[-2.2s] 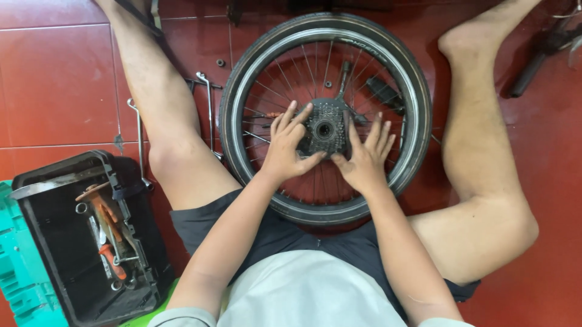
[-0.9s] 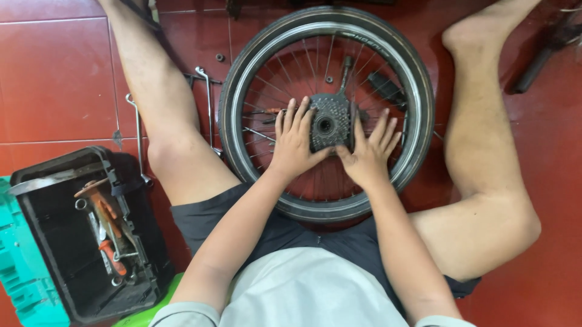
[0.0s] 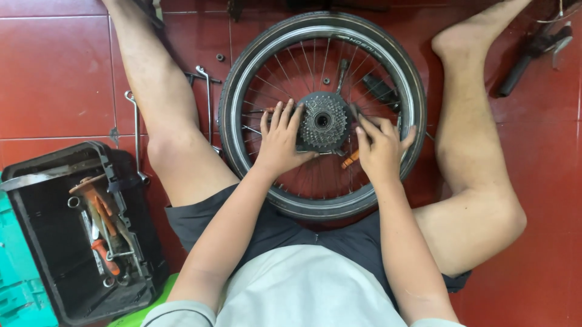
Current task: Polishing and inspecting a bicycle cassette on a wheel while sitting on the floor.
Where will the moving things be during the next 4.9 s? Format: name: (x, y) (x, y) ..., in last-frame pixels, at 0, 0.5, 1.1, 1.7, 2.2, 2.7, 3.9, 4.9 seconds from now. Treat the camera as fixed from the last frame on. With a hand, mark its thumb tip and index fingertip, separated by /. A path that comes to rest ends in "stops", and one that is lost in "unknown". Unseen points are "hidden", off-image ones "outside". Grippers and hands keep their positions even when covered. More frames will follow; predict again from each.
folded dark sandpaper: (356, 116) (350, 110) (351, 113) (355, 117) (357, 123) (354, 117) (344, 132) (343, 123)
left hand: (316, 159)/(302, 105) (300, 140)/(287, 114) (293, 125)/(289, 127) (294, 128)/(289, 122) (339, 134)/(336, 100) (340, 133)/(333, 97) (327, 111)/(337, 99) (331, 135)/(329, 103)
right hand: (357, 130)/(359, 120) (350, 122)/(353, 112) (350, 127)/(355, 116) (354, 125)/(358, 115) (359, 135)/(359, 126) (349, 127)/(362, 114) (317, 160)/(345, 123) (317, 150)/(345, 107)

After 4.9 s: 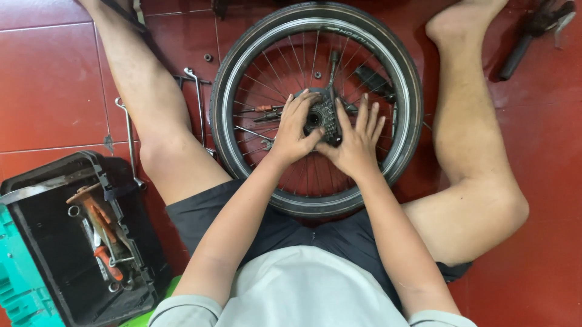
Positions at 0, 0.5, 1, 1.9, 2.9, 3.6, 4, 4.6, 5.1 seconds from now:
folded dark sandpaper: (336, 118) (336, 124) (334, 132) (336, 122) (328, 137) (333, 131) (334, 133) (337, 124) (337, 110)
left hand: (325, 131)/(321, 99) (324, 139)/(319, 96) (325, 139)/(318, 97) (312, 146)/(304, 104) (310, 144)/(301, 98) (316, 144)/(303, 99) (312, 141)/(306, 99) stops
right hand: (312, 147)/(338, 102) (312, 180)/(338, 112) (311, 190)/(338, 124) (308, 175)/(340, 113) (296, 199)/(326, 135) (304, 190)/(334, 126) (306, 195)/(334, 131) (315, 182)/(337, 124) (320, 157)/(337, 103)

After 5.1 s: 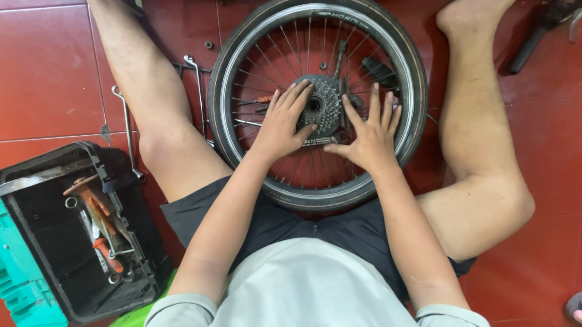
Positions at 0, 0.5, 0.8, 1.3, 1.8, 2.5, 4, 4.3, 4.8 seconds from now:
folded dark sandpaper: (344, 104) (353, 106) (353, 110) (353, 103) (342, 119) stops
left hand: (317, 131)/(313, 87) (319, 131)/(313, 87) (318, 131)/(312, 88) (322, 131)/(308, 90) (309, 138)/(305, 94) (318, 137)/(303, 98) (312, 120)/(304, 92) (314, 123)/(302, 110) (315, 126)/(302, 102)
right hand: (325, 152)/(343, 96) (328, 137)/(346, 101) (343, 132)/(356, 103) (354, 105)/(358, 102) (338, 131)/(348, 117) (336, 131)/(342, 126) (338, 134)/(344, 117) (337, 137)/(343, 117) (339, 134)/(346, 112)

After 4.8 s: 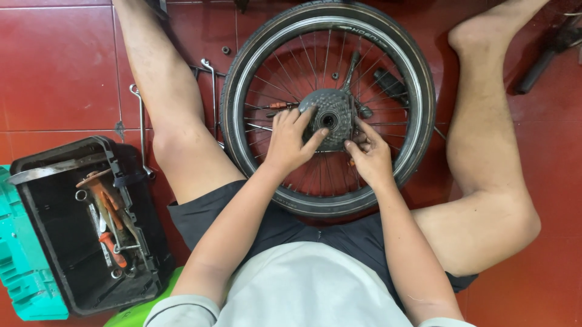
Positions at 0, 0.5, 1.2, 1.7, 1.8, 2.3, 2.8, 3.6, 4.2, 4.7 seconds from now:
left hand: (326, 134)/(315, 110) (316, 118)/(308, 124) (318, 122)/(308, 125) (329, 112)/(326, 91) (341, 108)/(347, 98) (330, 145)/(309, 118) (326, 110)/(325, 93) (323, 133)/(304, 109) (342, 127)/(336, 97) (345, 118)/(336, 87)

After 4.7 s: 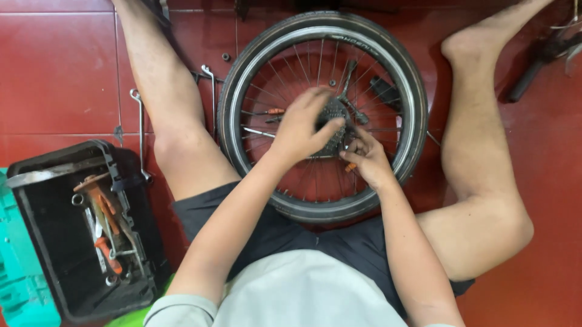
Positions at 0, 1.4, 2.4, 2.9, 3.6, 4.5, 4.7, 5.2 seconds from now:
left hand: (342, 125)/(334, 95) (348, 121)/(332, 90) (334, 152)/(307, 113) (340, 125)/(336, 95) (334, 128)/(324, 100) (325, 134)/(300, 104) (326, 121)/(303, 89) (302, 125)/(295, 103)

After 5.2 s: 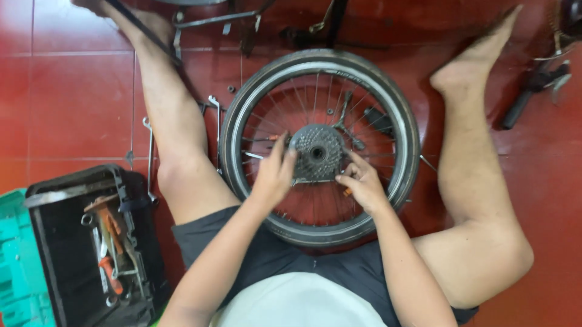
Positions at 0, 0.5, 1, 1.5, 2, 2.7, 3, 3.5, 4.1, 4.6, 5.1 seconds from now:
folded dark sandpaper: (344, 163) (351, 183) (321, 170) (298, 184) (307, 203) (343, 148) (336, 148) (338, 157) (350, 152) (344, 150) (346, 149)
left hand: (296, 154)/(291, 134) (294, 158)/(294, 142) (307, 173)/(310, 157) (294, 180)/(292, 170) (305, 202)/(303, 192) (319, 174)/(306, 136) (319, 175)/(314, 134) (319, 176)/(313, 136) stops
right hand: (337, 180)/(344, 151) (362, 203)/(359, 176) (334, 197)/(322, 154) (317, 191)/(309, 183) (308, 217)/(310, 205) (341, 152)/(340, 143) (339, 156)/(334, 149) (342, 165)/(335, 157) (354, 158)/(346, 150) (350, 157)/(342, 149) (350, 153)/(342, 148)

